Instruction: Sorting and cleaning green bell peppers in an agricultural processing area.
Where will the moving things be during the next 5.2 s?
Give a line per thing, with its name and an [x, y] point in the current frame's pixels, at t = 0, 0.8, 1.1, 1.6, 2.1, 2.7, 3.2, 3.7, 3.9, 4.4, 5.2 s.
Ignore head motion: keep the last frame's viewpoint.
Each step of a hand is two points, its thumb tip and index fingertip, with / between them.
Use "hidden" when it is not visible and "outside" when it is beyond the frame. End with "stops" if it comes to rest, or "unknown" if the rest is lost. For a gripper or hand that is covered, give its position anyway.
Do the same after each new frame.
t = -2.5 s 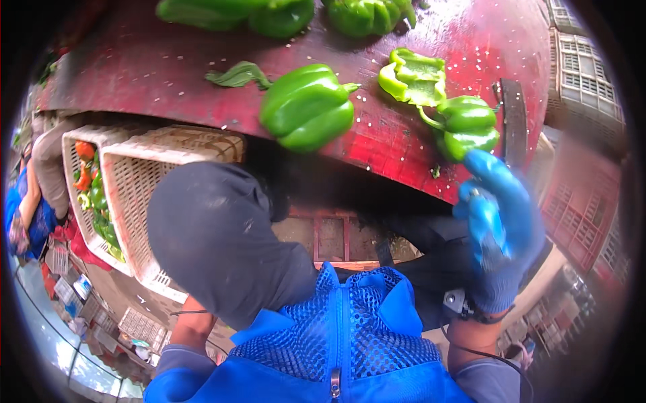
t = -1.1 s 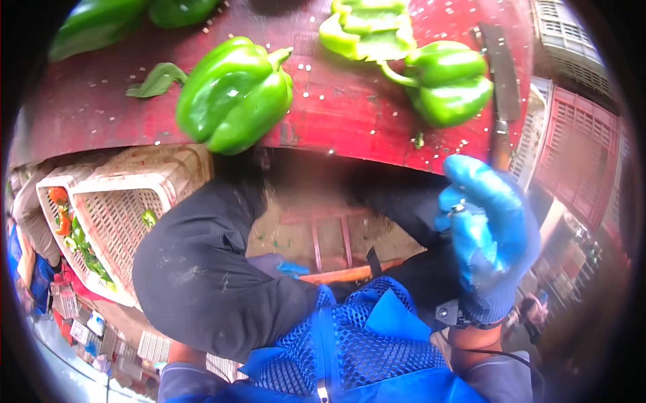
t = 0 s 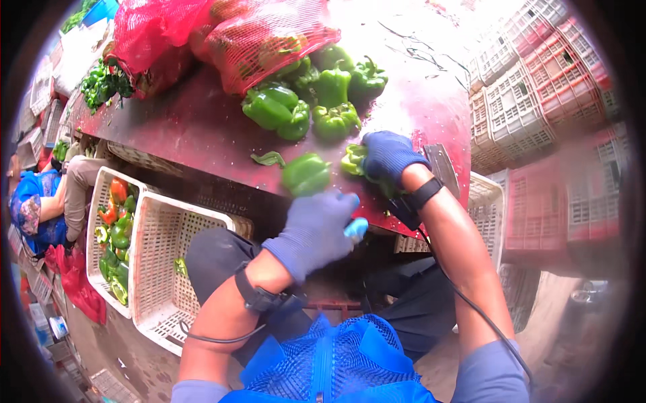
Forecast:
hollow green pepper half: [354, 159] [167, 228] [188, 254] [188, 254] [188, 254] hidden hidden hidden hidden hidden hidden
broken green bell pepper: [335, 121] [335, 121] [338, 123] [348, 128] [346, 136] [367, 171] [371, 175] [361, 167] [365, 169] [370, 175] [356, 183]
left hand: [360, 222]/[351, 199] [360, 243]/[356, 235] [360, 245]/[354, 232] [357, 231]/[350, 218] [339, 165]/[314, 142] [369, 184]/[367, 161] [367, 193]/[372, 163] [365, 181]/[359, 153] [368, 185]/[361, 151] [356, 177]/[358, 151] [342, 160]/[350, 153]
right hand: [364, 160]/[371, 148] [279, 98]/[297, 80] [329, 120]/[358, 116] [341, 120]/[354, 116] [355, 135]/[355, 118] [368, 189]/[383, 145] [377, 186]/[385, 149] [370, 181]/[374, 172] [370, 181]/[373, 172] [379, 183]/[376, 167] [374, 191]/[364, 170]

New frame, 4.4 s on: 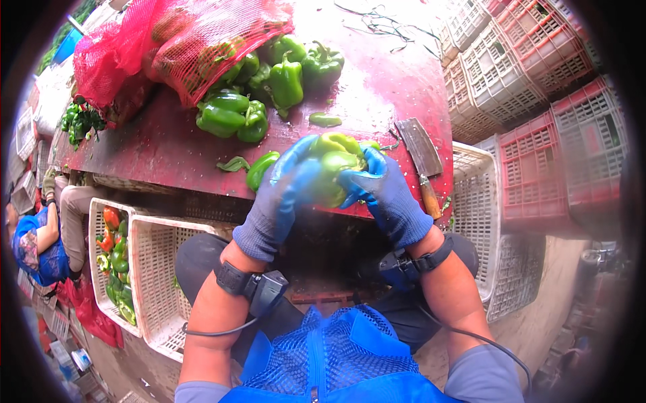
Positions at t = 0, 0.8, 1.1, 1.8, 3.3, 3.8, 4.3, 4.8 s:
broken green bell pepper: [333, 166] [320, 176] [323, 176] [311, 175] [206, 145] [186, 152] [160, 175] [122, 280]
small green pepper strip: [325, 120] [325, 120] [325, 120] [325, 120] [321, 119] [331, 105] [242, 117] [179, 217]
left hand: [314, 172]/[317, 143] [298, 156]/[308, 147] [310, 176]/[310, 147] [316, 164]/[315, 150] [183, 139]/[196, 122] [167, 145]/[178, 128] [143, 170]/[158, 152] [103, 290]/[115, 264]
right hand: [340, 174]/[339, 156] [336, 183]/[326, 162] [339, 180]/[326, 161] [335, 189]/[326, 161] [324, 124]/[328, 112] [329, 113]/[332, 108] [222, 128]/[219, 128] [152, 250]/[146, 226]

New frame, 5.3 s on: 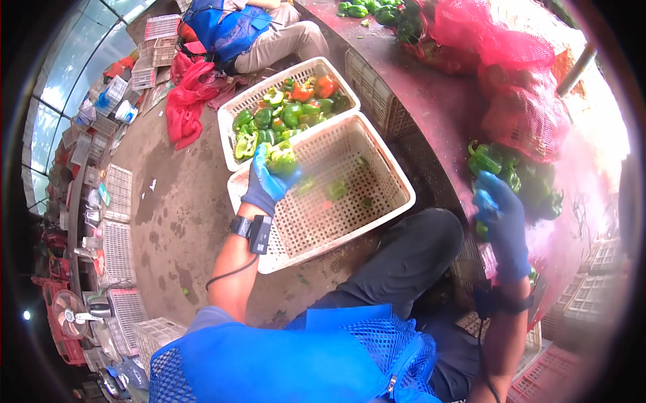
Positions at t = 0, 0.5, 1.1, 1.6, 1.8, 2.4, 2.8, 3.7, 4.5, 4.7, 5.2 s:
large green bell pepper: [482, 230] [482, 230] [482, 230] [496, 228] [498, 230] [482, 253] [482, 254] hidden hidden hidden [478, 249]
left hand: [263, 142]/[283, 142] [245, 130]/[263, 141] [450, 163]/[445, 145] [491, 244]/[489, 216] [497, 247]/[485, 220] [482, 250]/[467, 244] [475, 248]/[474, 253] [463, 244]/[475, 248] [475, 252]/[484, 236] [484, 248]/[492, 234] [471, 224]/[481, 237]
right hand: [480, 195]/[483, 178] [522, 236]/[522, 222] [521, 269]/[528, 260] [520, 272]/[533, 263] [522, 276]/[534, 268] [506, 268]/[514, 261] [481, 252]/[491, 250] [469, 237]/[479, 241] [467, 227]/[476, 231] [473, 222]/[482, 230] [485, 240]/[490, 229]

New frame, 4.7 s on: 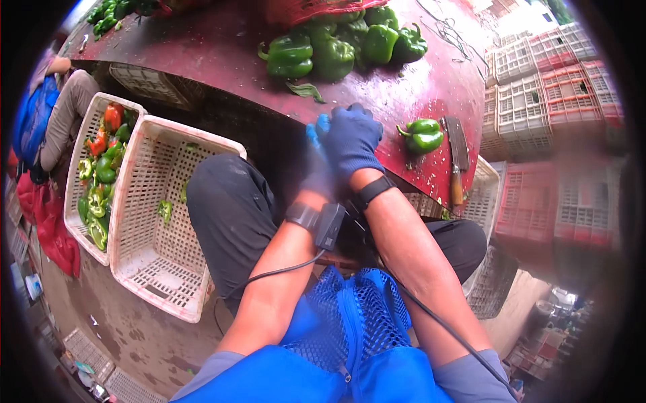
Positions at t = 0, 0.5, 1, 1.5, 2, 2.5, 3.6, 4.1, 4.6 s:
large green bell pepper: hidden [345, 144] [373, 163] [389, 168] [370, 169] [391, 155] [352, 146] [348, 131] [362, 153]
green pepper half: hidden hidden hidden hidden [406, 158] [418, 148] [375, 121] [368, 104] [368, 104]
left hand: [354, 136]/[354, 115] [320, 124]/[342, 126] [369, 149]/[368, 141] [386, 159]/[387, 154] [372, 155]/[376, 146] [367, 139]/[394, 128] [349, 141]/[352, 121] [344, 124]/[350, 106] [380, 148]/[366, 130]
right hand: [322, 119]/[339, 118] [346, 130]/[346, 112] [367, 178]/[371, 128] [393, 163]/[380, 148] [403, 159]/[387, 146] [437, 136]/[406, 122] [362, 102]/[363, 106] [365, 130]/[370, 100] [370, 154]/[370, 132]

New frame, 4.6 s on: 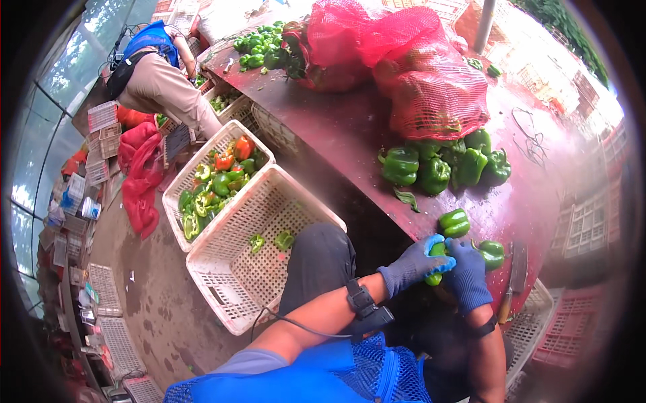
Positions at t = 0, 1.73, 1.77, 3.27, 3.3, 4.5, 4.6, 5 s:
large green bell pepper: [436, 262] [416, 250] [414, 250] hidden hidden hidden hidden hidden
green pepper half: [454, 223] [454, 223] [454, 223] [268, 249] [273, 253] [266, 284] stops
green bell pepper with curved stem: [490, 255] [490, 255] [490, 255] [490, 255] [490, 255] [449, 267] [445, 266] [439, 271]
left hand: [450, 261]/[446, 244] [413, 225]/[423, 220] [413, 225]/[422, 221] [193, 216]/[195, 202] [201, 214]/[201, 199] [443, 264]/[440, 266] [441, 269]/[442, 266] [447, 268]/[457, 266]
right hand: [443, 265]/[448, 246] [505, 262]/[520, 250] [492, 250]/[508, 234] [334, 191]/[350, 151] [373, 190]/[391, 155] [447, 261]/[457, 244] [443, 261]/[454, 243] [432, 265]/[449, 247]

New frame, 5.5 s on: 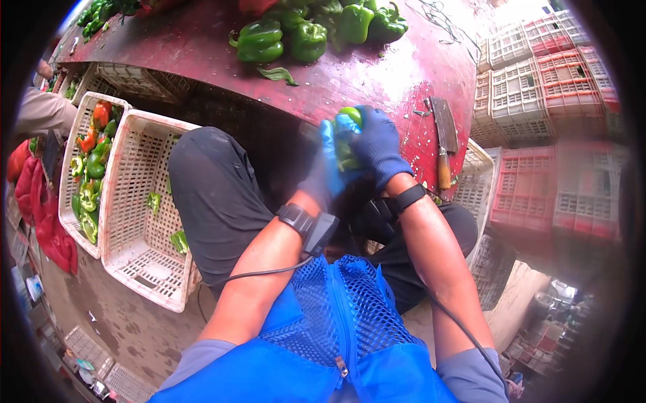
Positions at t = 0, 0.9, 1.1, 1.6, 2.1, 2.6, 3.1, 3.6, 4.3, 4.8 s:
green bell pepper with curved stem: [348, 138] [366, 145] [379, 143] [393, 155] [392, 158] [378, 153] [388, 143] [360, 173] [343, 163] [341, 170]
torn green pepper piece: hidden [345, 155] [352, 163] [348, 168] [339, 162] [333, 164] [109, 180] [156, 229] hidden hidden
left hand: [332, 122]/[363, 127] [361, 161]/[362, 149] [363, 165]/[363, 154] [349, 177]/[356, 166] [339, 176]/[348, 159] [329, 176]/[328, 156] [117, 172]/[106, 156] [323, 164]/[302, 121] [332, 156]/[332, 139] [327, 156]/[324, 140]
right hand: [341, 125]/[356, 112] [374, 122]/[370, 122] [394, 123]/[377, 120] [368, 166]/[386, 125] [409, 131]/[383, 125] [381, 145]/[374, 133] [394, 138]/[387, 126] [365, 168]/[351, 146] [362, 170]/[358, 161] [351, 185]/[351, 186]

